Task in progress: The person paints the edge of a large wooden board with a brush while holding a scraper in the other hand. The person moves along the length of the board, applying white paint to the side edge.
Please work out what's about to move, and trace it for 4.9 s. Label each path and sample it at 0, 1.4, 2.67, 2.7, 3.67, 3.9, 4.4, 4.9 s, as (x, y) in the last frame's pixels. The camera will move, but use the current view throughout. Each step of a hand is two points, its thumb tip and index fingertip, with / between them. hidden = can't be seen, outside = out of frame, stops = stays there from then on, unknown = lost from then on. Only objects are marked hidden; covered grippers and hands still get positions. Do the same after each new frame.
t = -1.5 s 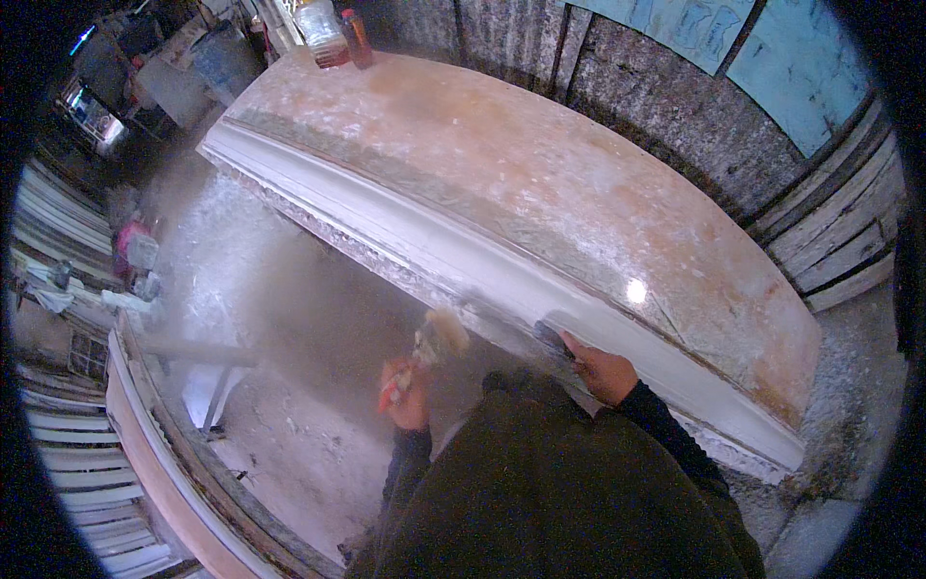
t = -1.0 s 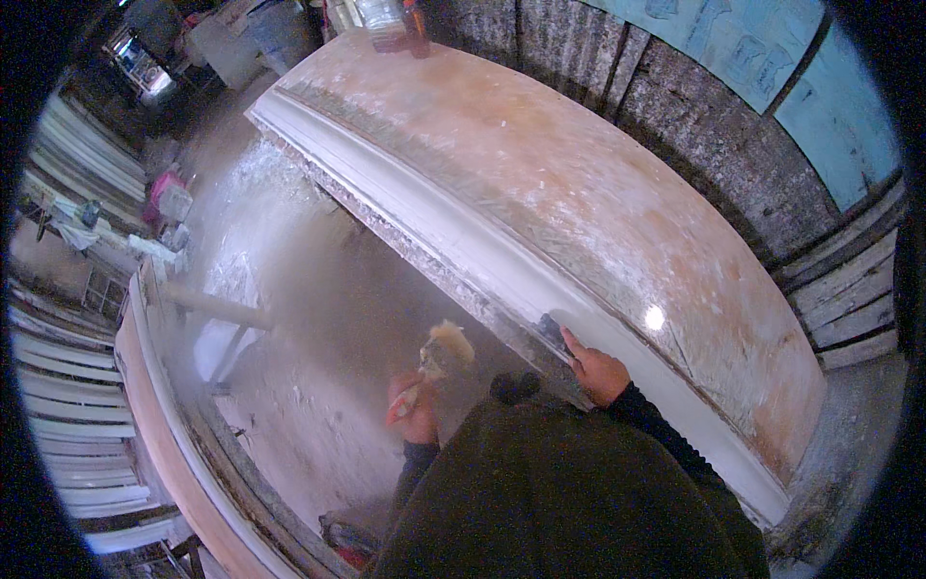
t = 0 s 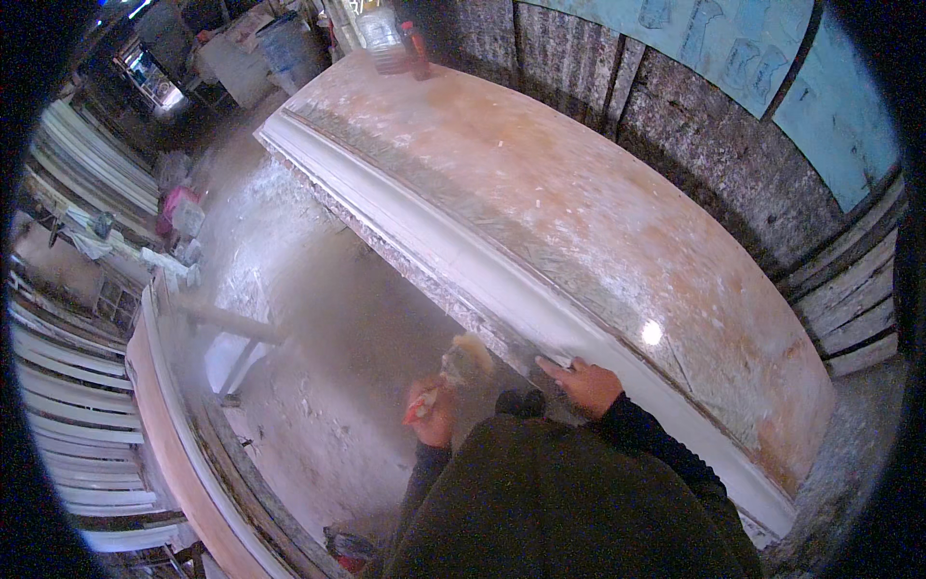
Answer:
paintbrush with red handle: (451, 375) (365, 289) (355, 284) (361, 282) (462, 283) (532, 354) (478, 286) (439, 287)
metal scraper: (551, 362) (477, 295) (399, 218) (410, 216) (623, 329) (638, 340) (656, 389) (673, 414)
left hand: (445, 390)/(439, 386) (356, 302)/(352, 300) (349, 295)/(345, 292) (355, 293)/(352, 289) (440, 292)/(448, 279) (506, 349)/(513, 339) (449, 306)/(457, 290) (399, 287)/(409, 290)
right hand: (561, 383)/(542, 359) (489, 317)/(477, 291) (417, 243)/(415, 213) (425, 243)/(426, 212) (611, 355)/(641, 333) (625, 364)/(655, 342) (643, 412)/(671, 392) (656, 434)/(683, 417)

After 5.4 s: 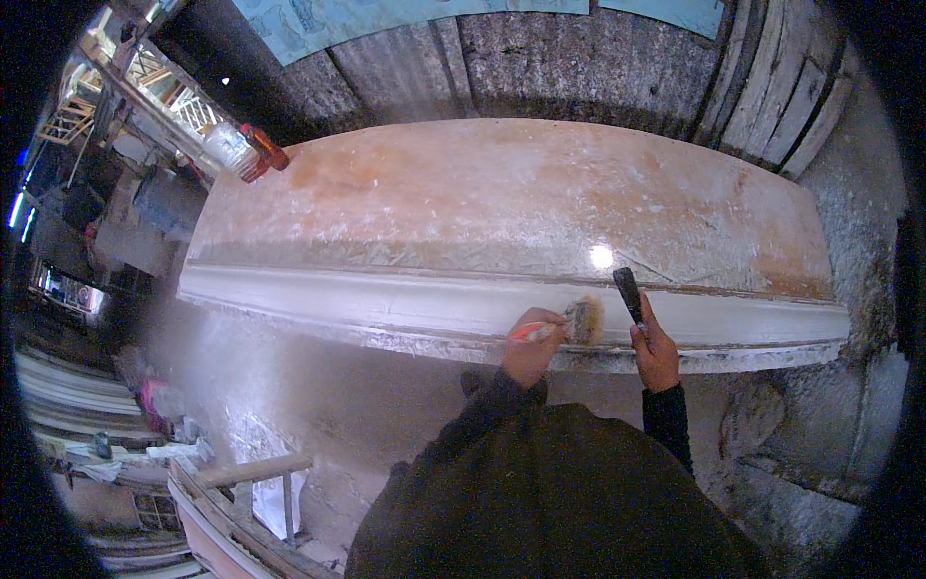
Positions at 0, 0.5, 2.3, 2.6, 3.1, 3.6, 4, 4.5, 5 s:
paintbrush with red handle: (566, 324) (345, 316) (327, 366) (300, 372) (268, 361) (267, 347) (273, 349) (268, 349) (264, 351)
metal scraper: (631, 300) (644, 308) (469, 335) (394, 325) (322, 311) (418, 338) (375, 331) (332, 321) (339, 320)
left hand: (533, 331)/(532, 328) (363, 318)/(359, 312) (326, 377)/(322, 375) (300, 383)/(295, 384) (267, 373)/(264, 370) (265, 358)/(262, 356) stops
right hand: (634, 330)/(645, 295) (649, 338)/(661, 305) (491, 350)/(473, 325) (412, 341)/(398, 317) (341, 323)/(323, 306) (442, 345)/(418, 338) (399, 338)/(373, 334) (348, 332)/(331, 323) (356, 329)/(340, 321)

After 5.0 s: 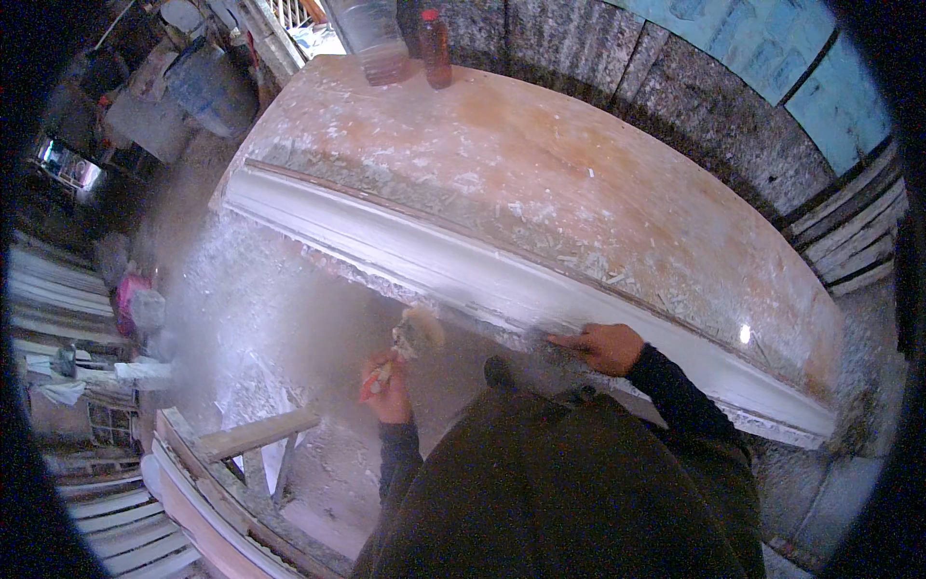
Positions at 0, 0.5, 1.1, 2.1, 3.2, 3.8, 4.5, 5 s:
paintbrush with red handle: (405, 345) (408, 345) (421, 345) (424, 341) (412, 344) (401, 356) (408, 361) (401, 378)
metal scraper: (551, 336) (556, 342) (522, 326) (517, 324) (490, 308) (420, 286) (513, 309) (471, 288)
left hand: (398, 361)/(392, 358) (403, 360)/(397, 358) (414, 360)/(408, 357) (419, 353)/(412, 349) (408, 357)/(403, 355) (396, 371)/(390, 373) (403, 374)/(398, 373) (395, 395)/(392, 395)
right hand: (578, 354)/(553, 338) (583, 364)/(559, 343) (551, 339)/(527, 326) (556, 340)/(524, 327) (516, 325)/(491, 313) (449, 299)/(431, 288) (527, 322)/(533, 312) (478, 304)/(483, 296)

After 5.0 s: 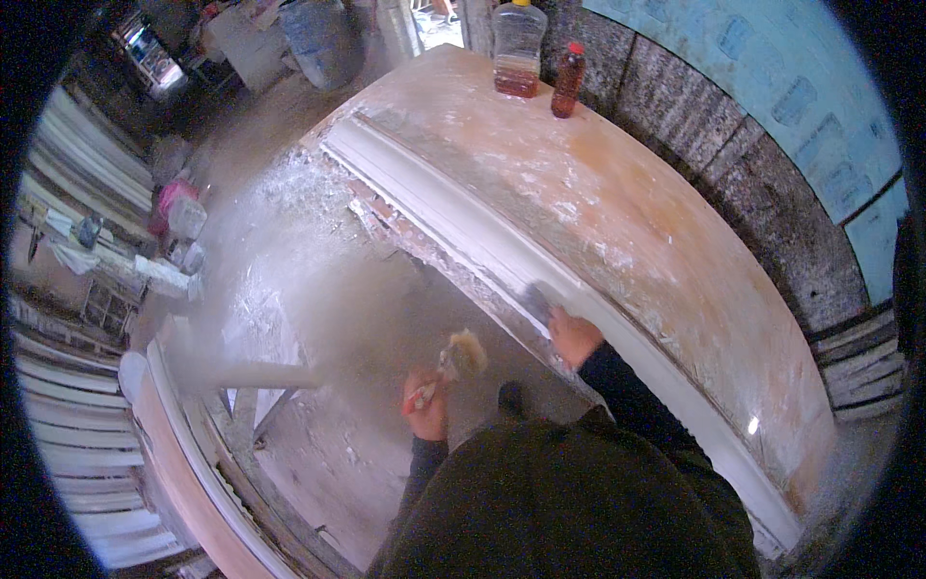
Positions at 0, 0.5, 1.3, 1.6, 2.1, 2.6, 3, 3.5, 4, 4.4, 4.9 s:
paintbrush with red handle: (449, 369) (429, 373) (486, 375) (638, 384) (512, 316) (577, 373) (566, 351) (588, 388) (637, 370) (406, 222) (567, 275)
metal scraper: (543, 307) (454, 239) (473, 228) (704, 321) (732, 413) (733, 423) (729, 424) (727, 425) (713, 387) (676, 355) (646, 340)
left hand: (437, 383)/(434, 382) (426, 386)/(420, 388) (474, 390)/(471, 385) (626, 387)/(626, 381) (517, 336)/(515, 325) (557, 381)/(562, 370) (554, 369)/(553, 356) (571, 402)/(572, 388) (622, 377)/(621, 369) (418, 233)/(414, 227) (560, 278)/(563, 271)
right hand: (545, 323)/(549, 317) (462, 253)/(467, 249) (480, 248)/(484, 240) (702, 337)/(697, 334) (729, 427)/(725, 425) (729, 439)/(727, 436) (726, 440)/(725, 439) (725, 442)/(723, 441) (712, 406)/(711, 405) (674, 375)/(674, 373) (639, 358)/(638, 362)

